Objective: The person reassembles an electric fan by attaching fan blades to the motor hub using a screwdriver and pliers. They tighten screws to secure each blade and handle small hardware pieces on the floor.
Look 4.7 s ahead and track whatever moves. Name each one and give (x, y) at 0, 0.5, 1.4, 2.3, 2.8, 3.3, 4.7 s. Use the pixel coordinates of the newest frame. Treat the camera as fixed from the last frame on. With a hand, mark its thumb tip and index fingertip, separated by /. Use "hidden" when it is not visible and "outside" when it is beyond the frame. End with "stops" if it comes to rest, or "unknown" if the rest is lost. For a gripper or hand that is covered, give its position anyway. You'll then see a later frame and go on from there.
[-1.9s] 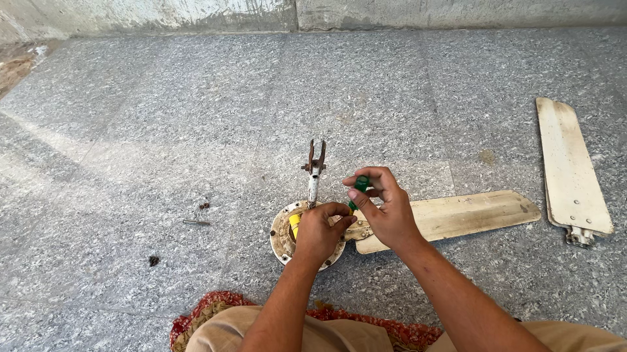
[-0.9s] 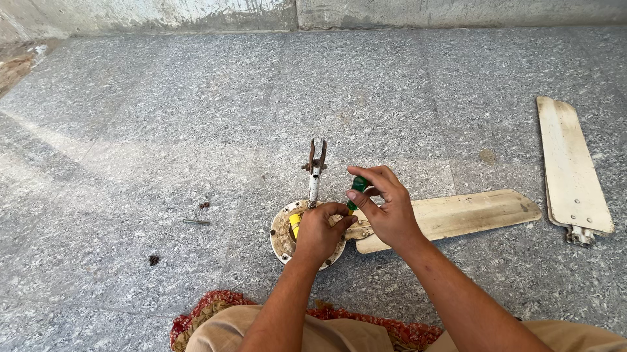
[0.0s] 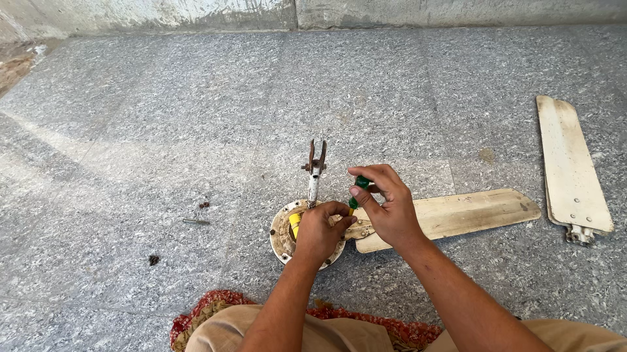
green and yellow screwdriver: (355, 200) (353, 202) (351, 202) (359, 199) (381, 182) (394, 174) (395, 180)
left hand: (353, 222)/(349, 216) (354, 221)/(347, 213) (356, 222)/(347, 217) (352, 220)/(352, 210) (356, 209)/(356, 199) (368, 186)/(368, 182) (352, 217)/(360, 209)
right hand: (352, 191)/(350, 172) (352, 192)/(348, 172) (349, 194)/(346, 169) (362, 184)/(359, 160) (402, 159)/(410, 145) (418, 165)/(428, 155) (365, 202)/(361, 196)

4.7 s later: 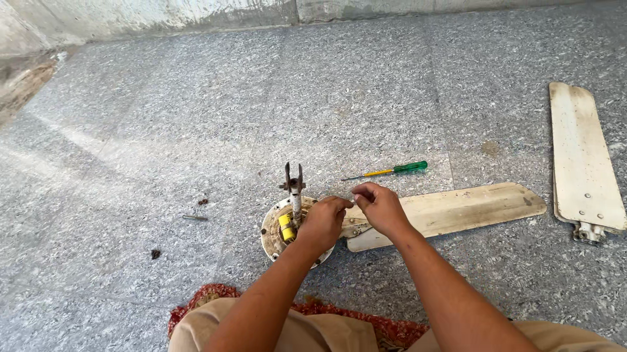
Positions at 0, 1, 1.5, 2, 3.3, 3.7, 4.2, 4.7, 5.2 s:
small dark screw: (353, 201) hidden hidden (327, 201) (256, 201) (187, 203) (163, 223) (158, 233) hidden
left hand: (342, 213)/(351, 205) (323, 227)/(331, 223) (328, 215)/(330, 204) (324, 205)/(326, 196) (253, 208)/(255, 200) (187, 211)/(189, 201) (166, 228)/(168, 222) (155, 237)/(154, 235) (158, 239)/(158, 237)
right hand: (357, 198)/(354, 191) (338, 238)/(335, 231) (338, 206)/(335, 205) (337, 202)/(331, 193) (263, 209)/(258, 200) (191, 210)/(184, 201) (163, 225)/(162, 222) (171, 232)/(165, 224) (178, 239)/(171, 225)

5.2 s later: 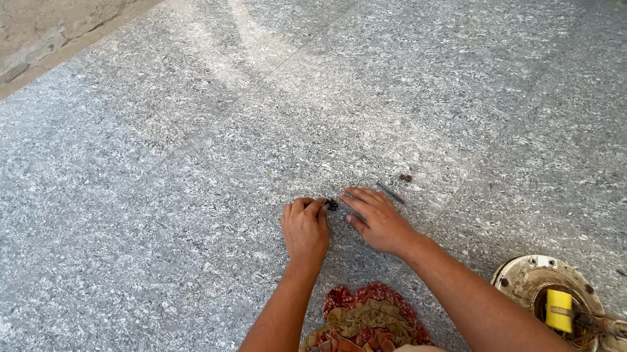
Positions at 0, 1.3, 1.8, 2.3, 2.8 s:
left hand: (324, 206)/(321, 201) outside outside outside outside
right hand: (346, 219)/(340, 195) outside outside outside outside

